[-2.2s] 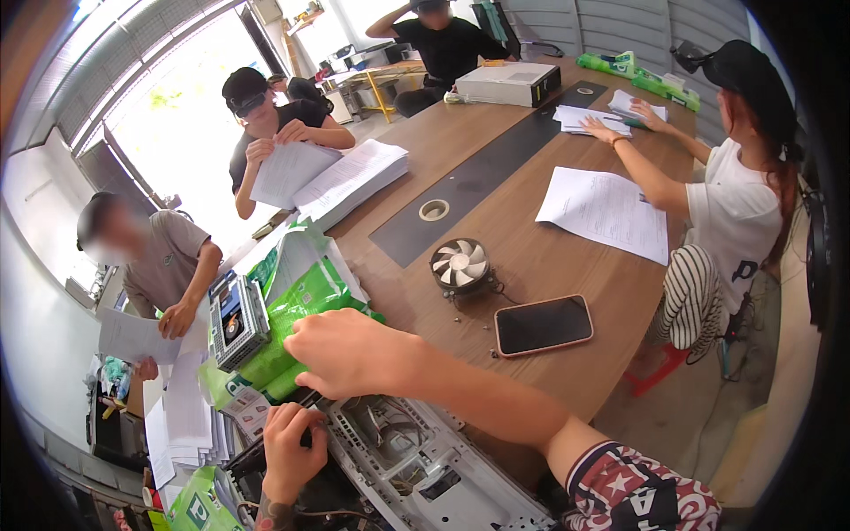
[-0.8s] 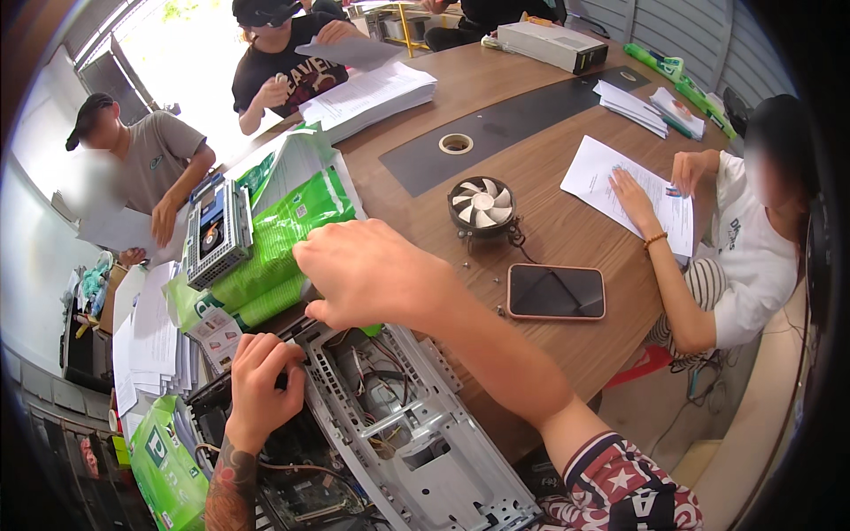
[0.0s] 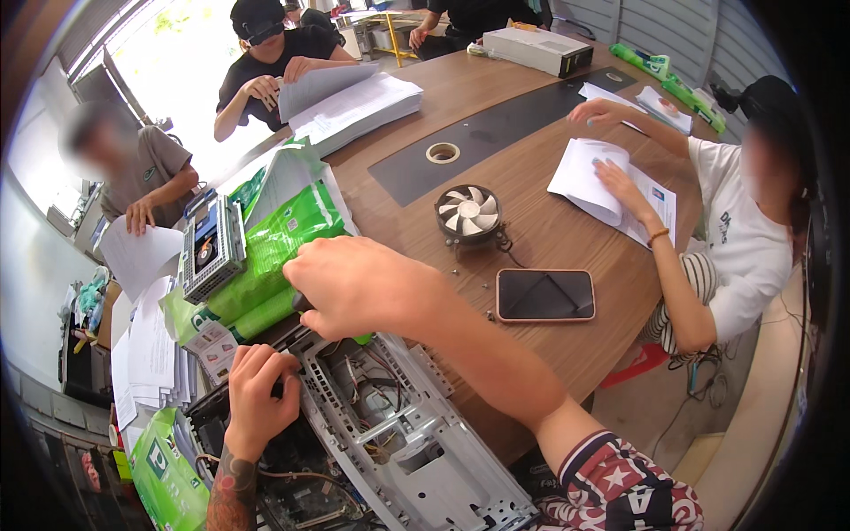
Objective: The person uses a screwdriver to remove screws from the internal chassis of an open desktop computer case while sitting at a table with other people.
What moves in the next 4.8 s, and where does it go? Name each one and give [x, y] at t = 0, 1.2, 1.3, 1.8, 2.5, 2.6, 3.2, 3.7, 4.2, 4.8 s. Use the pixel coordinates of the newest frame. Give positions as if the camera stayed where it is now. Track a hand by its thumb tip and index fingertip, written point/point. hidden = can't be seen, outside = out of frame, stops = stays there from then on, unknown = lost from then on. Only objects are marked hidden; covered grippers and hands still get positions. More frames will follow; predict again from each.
left hand: [288, 374]/[291, 369] [249, 387]/[256, 359] [259, 393]/[262, 358] [265, 412]/[257, 363] [293, 434]/[275, 365] [294, 441]/[278, 368] [271, 444]/[275, 366] [269, 446]/[245, 369] [241, 447]/[229, 358] [226, 477]/[233, 448]
right hand: [317, 317]/[323, 291] [226, 502]/[238, 486] [237, 515]/[250, 493] [233, 510]/[229, 486] [242, 504]/[253, 481] [236, 506]/[250, 481] [241, 492]/[255, 467] [216, 480]/[267, 459] [215, 498]/[262, 470] [261, 464]/[251, 449]

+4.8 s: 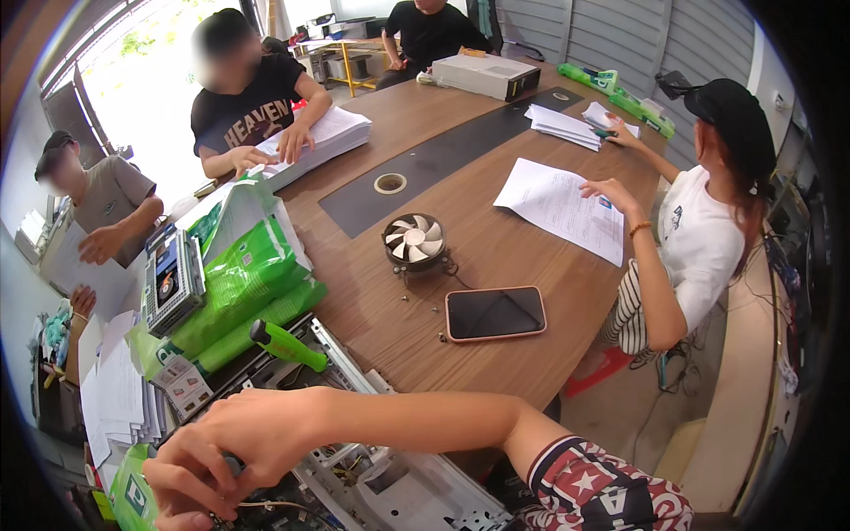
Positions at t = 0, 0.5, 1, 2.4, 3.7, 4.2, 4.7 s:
left hand: [204, 503]/[207, 475] [204, 507]/[210, 503] [204, 512]/[215, 500] [212, 483]/[212, 477] [344, 489]/[316, 479] [395, 449]/[370, 445] [89, 351]/[179, 409]
right hand: [236, 492]/[225, 478] [236, 461]/[224, 450] [234, 480]/[211, 469] [228, 478]/[151, 427] [136, 449]/outside [178, 469]/[222, 518] unknown

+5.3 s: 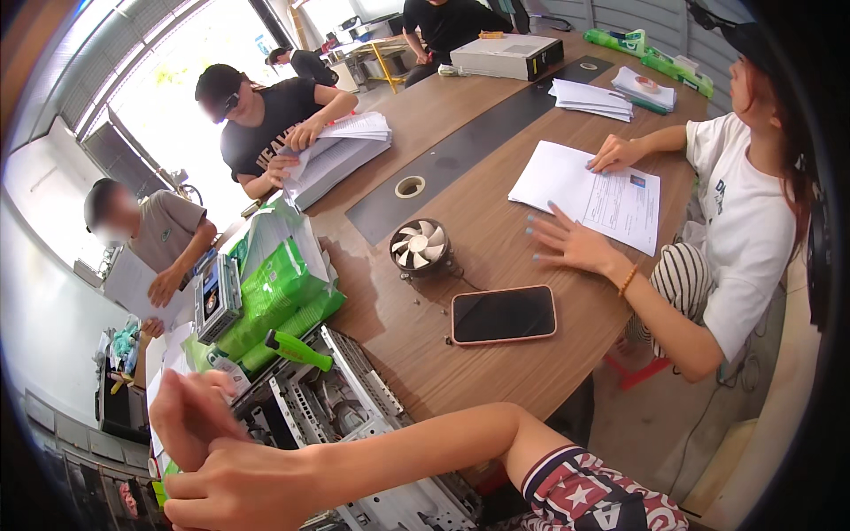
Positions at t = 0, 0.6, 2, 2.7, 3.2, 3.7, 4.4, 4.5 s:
left hand: [184, 384]/[199, 372] [203, 426]/[209, 423] [146, 467]/[160, 357] [122, 373]/[116, 339] [195, 439]/[217, 448] [271, 478]/[255, 459] [268, 474]/[260, 446] [276, 463]/[276, 450]
right hand: [205, 520]/[199, 502] [185, 442]/[186, 431] [221, 496]/[226, 472] [167, 459]/[200, 448] [199, 304]/[229, 343] [199, 506]/[225, 489] [173, 445]/[222, 448] [181, 424]/[218, 426]

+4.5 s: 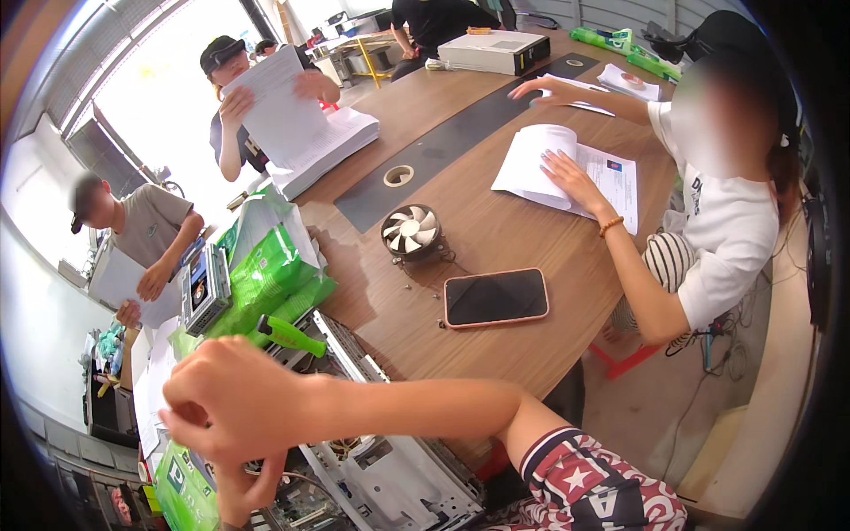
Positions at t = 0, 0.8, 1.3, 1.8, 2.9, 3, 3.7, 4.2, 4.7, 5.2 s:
left hand: [271, 456]/[272, 443] [264, 452]/[268, 450] [272, 449]/[277, 449] [276, 443]/[278, 444] [272, 442]/[273, 439] [275, 437]/[277, 432] [236, 441]/[247, 454] [258, 445]/[263, 453] [234, 444]/[251, 443] [244, 450]/[254, 458]
right hand: [174, 415]/[213, 415] [232, 281]/[208, 293] [230, 285]/[228, 291] [263, 238]/[223, 247] [259, 346]/[250, 302] [266, 338]/[259, 296] [214, 261]/[244, 285] [227, 232]/[258, 268] [256, 232]/[238, 242] [245, 239]/[219, 264]

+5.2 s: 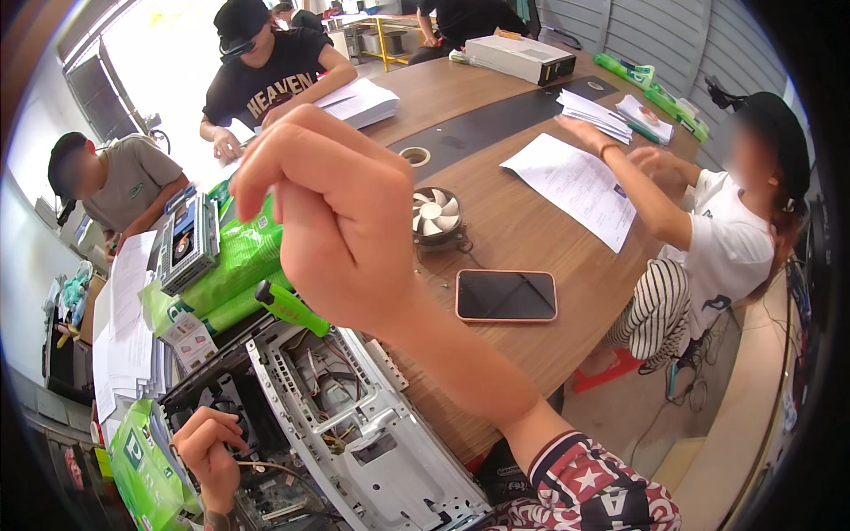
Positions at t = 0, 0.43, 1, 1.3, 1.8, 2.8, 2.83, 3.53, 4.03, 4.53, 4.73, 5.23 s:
left hand: [222, 432]/[233, 442] [222, 412]/[223, 394] [237, 411]/[245, 402] [244, 415]/[254, 408] [248, 416]/[257, 407] [309, 472]/[265, 453] [307, 469]/[260, 451] [294, 463]/[271, 451] [289, 459]/[268, 448] [292, 468]/[272, 458] [300, 455]/[273, 446] [294, 464]/[274, 458]
right hand: [293, 179]/[253, 203] [278, 171]/[246, 167] [348, 161]/[320, 183] [235, 236]/[220, 205] [245, 215]/[220, 231] [264, 455]/[228, 427] [258, 453]/[224, 426] [268, 469]/[263, 457] [273, 462]/[266, 448] [284, 470]/[274, 453] [282, 457]/[277, 445] [288, 467]/[279, 453]

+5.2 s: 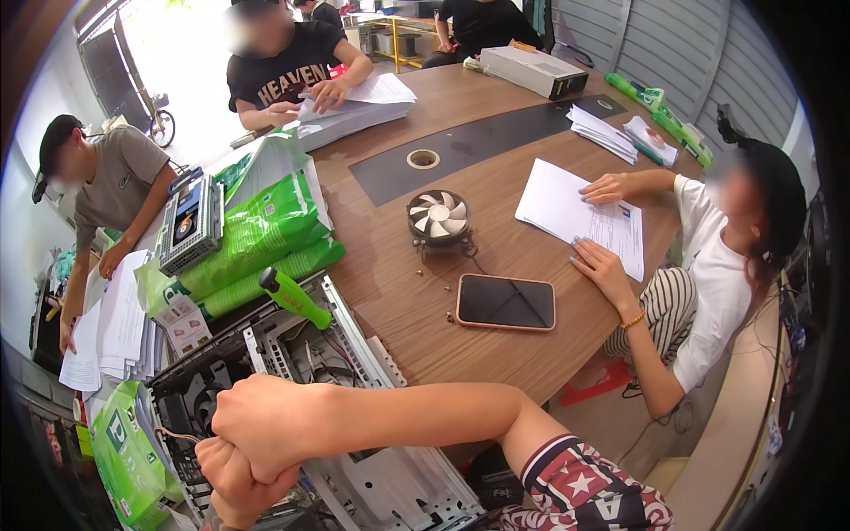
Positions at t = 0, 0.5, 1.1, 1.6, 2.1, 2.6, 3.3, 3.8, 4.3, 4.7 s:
left hand: [288, 457]/[267, 449] [281, 469]/[257, 432] [280, 455]/[247, 417] [277, 476]/[272, 449] [300, 452]/[289, 432] [296, 440]/[288, 432] [293, 449]/[288, 438] [296, 445]/[290, 435] stops
right hand: [281, 459]/[273, 444] [241, 440]/[228, 420] [223, 419]/[206, 394] [254, 453]/[253, 440] [269, 435]/[263, 424] [272, 438]/[268, 425] [276, 442]/[272, 428] [281, 442]/[272, 428] [274, 446]/[268, 432] [277, 440]/[275, 430]

